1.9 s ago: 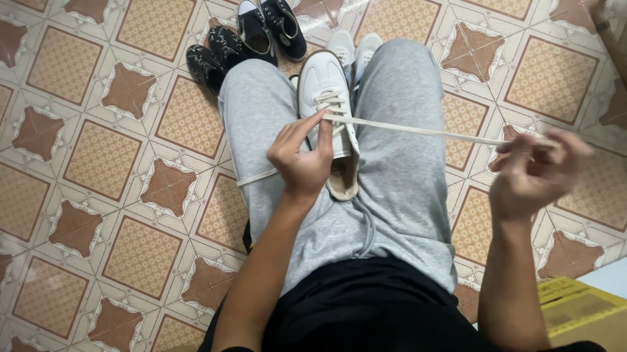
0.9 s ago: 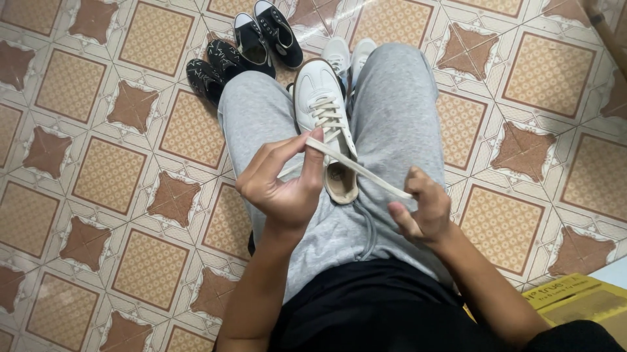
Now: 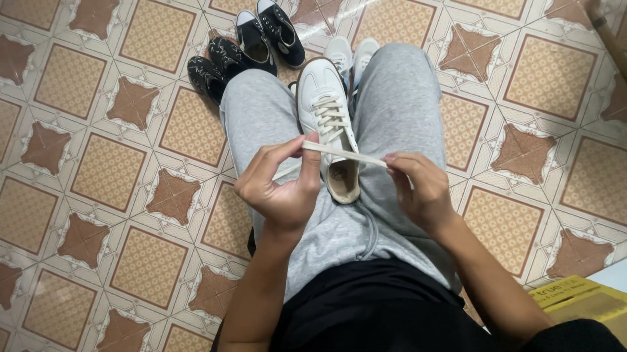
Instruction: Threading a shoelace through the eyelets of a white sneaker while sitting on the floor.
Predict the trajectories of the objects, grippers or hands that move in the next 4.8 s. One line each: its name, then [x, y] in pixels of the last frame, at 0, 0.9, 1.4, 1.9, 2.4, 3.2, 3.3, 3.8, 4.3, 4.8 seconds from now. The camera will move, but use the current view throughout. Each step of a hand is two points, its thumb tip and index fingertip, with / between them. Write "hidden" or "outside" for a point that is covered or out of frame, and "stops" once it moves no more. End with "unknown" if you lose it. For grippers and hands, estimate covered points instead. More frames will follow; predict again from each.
white flat shoelace: [341, 154] [320, 137] [321, 134] [332, 130] [339, 130] [339, 126] [339, 126] [338, 135] [343, 140] [350, 144]
left hand: [312, 131]/[305, 133] [267, 132]/[261, 142] [323, 159]/[317, 154] [346, 146]/[341, 140] [346, 142]/[345, 139] [348, 140]/[345, 138] [348, 140]/[344, 140] [336, 170]/[333, 173] [331, 226]/[332, 230] [351, 281]/[350, 286]
right hand: [387, 162]/[385, 160] [359, 133]/[362, 129] [356, 126]/[362, 124] [355, 128]/[363, 129] [352, 133]/[356, 132] [356, 128]/[355, 127] [356, 128]/[356, 127] [357, 130]/[356, 129] [356, 132]/[355, 128] [354, 135]/[355, 130]

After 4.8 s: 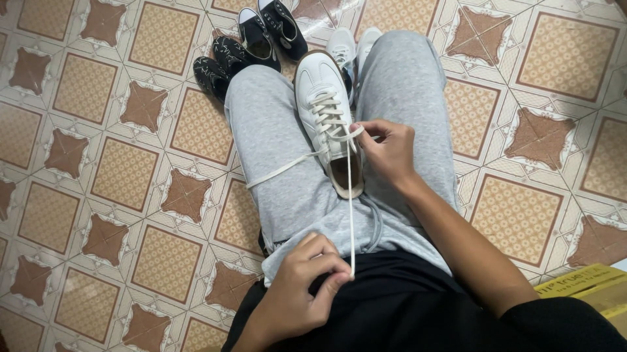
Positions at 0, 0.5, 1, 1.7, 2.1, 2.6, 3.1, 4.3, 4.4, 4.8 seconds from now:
white flat shoelace: [347, 139] [346, 141] [346, 142] [349, 153] [349, 155] [348, 159] [347, 166] [334, 131] stops
left hand: [348, 277]/[347, 282] [343, 334]/[336, 340] outside [362, 319]/[352, 317] [326, 155]/[319, 149] [345, 168]/[345, 170] [349, 186]/[349, 185] [336, 143]/[329, 128] [337, 143]/[329, 128] [336, 142]/[325, 123]
right hand: [353, 128]/[354, 123] [352, 129]/[352, 124] [350, 133]/[350, 128] [348, 148]/[342, 140] [349, 147]/[344, 142] [353, 160]/[348, 159] [356, 168]/[349, 161] [339, 131]/[341, 133] [340, 131]/[341, 133] [344, 127]/[345, 130]

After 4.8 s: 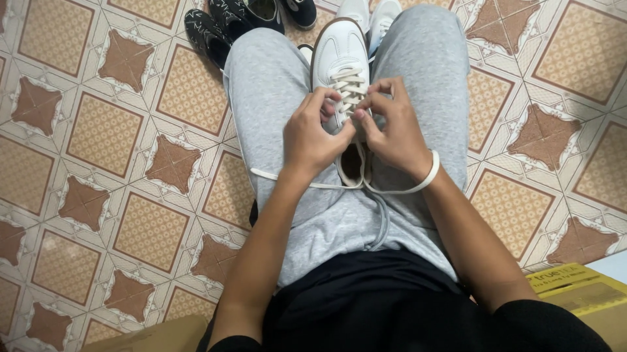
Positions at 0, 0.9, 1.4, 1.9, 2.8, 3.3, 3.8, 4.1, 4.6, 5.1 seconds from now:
left hand: [349, 124]/[339, 102] [349, 125]/[337, 98] [346, 114]/[348, 103] [349, 103]/[341, 103] [341, 113]/[339, 113] [346, 124]/[342, 117] [345, 120]/[337, 107] [346, 121]/[337, 107] [351, 122]/[353, 114] [347, 117]/[349, 110]
right hand: [359, 109]/[361, 112] [358, 105]/[358, 103] [364, 95]/[365, 98] [369, 94]/[368, 92] [361, 105]/[365, 101] [356, 112]/[358, 108] [365, 118]/[367, 116] [364, 115]/[366, 116] [365, 124]/[364, 117] [360, 114]/[364, 113]

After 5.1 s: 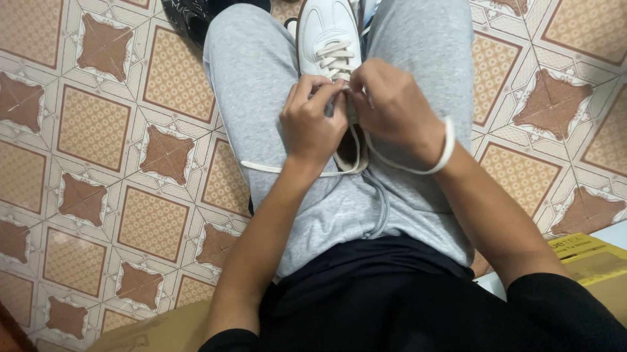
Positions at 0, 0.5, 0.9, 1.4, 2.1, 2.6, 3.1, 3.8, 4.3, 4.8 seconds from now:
left hand: [339, 93]/[341, 85] [336, 91]/[337, 81] [344, 96]/[334, 76] [339, 95]/[334, 77] [324, 90]/[335, 57] [325, 83]/[331, 59] [345, 88]/[347, 78] [351, 100]/[349, 97] [342, 109]/[343, 113] [342, 125]/[344, 125]
right hand: [353, 90]/[357, 89] [360, 99]/[359, 81] [367, 98]/[364, 88] [368, 87]/[361, 85] [356, 96]/[358, 93] [358, 99]/[360, 98] [366, 95]/[359, 75] [364, 78]/[367, 58] [359, 79]/[365, 65] [351, 90]/[356, 75]

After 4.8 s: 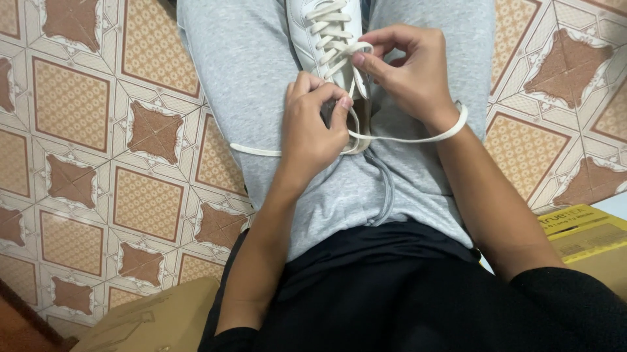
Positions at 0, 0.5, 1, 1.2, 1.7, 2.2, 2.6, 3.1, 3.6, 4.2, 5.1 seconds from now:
white flat shoelace: [352, 59] [352, 67] [351, 71] [349, 71] [352, 73] [346, 77] [346, 87] [345, 100] [361, 113] [374, 107] [313, 102]
left hand: [343, 105]/[346, 106] [345, 102]/[346, 108] [341, 110]/[343, 115] [342, 109]/[345, 113] [343, 108]/[344, 114] [338, 111]/[338, 116] [342, 133]/[341, 136] [340, 150]/[338, 158] [377, 212]/[372, 219] [314, 253]/[302, 270] [177, 216]/[193, 224]
right hand: [353, 62]/[360, 42] [363, 62]/[372, 51] [362, 54]/[374, 56] [354, 63]/[358, 52] [367, 55]/[362, 42] [355, 45]/[366, 51] [355, 64]/[362, 62] [347, 75]/[359, 67] [371, 116]/[367, 109] [379, 107]/[382, 100] [342, 84]/[321, 82]

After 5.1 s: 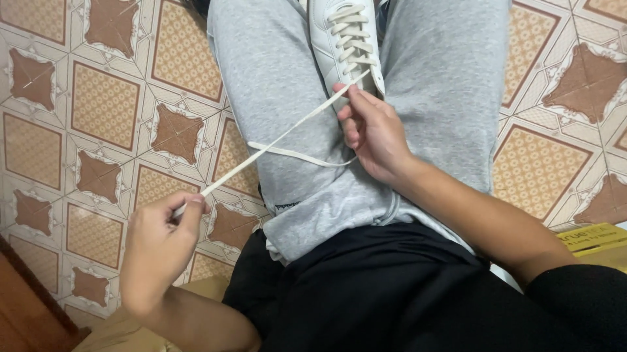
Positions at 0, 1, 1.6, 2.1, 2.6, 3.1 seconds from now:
white flat shoelace: [328, 103] [357, 68] [357, 55] [364, 49] [367, 62] [354, 97]
left hand: [196, 203]/[209, 213] [368, 70]/[367, 60] [367, 62]/[364, 66] [367, 60]/[361, 68] [363, 76]/[362, 86] [343, 137]/[352, 145]
right hand: [355, 88]/[336, 86] [378, 91]/[388, 81] [384, 76]/[380, 50] [387, 76]/[380, 51] [384, 78]/[380, 50] [356, 85]/[354, 79]

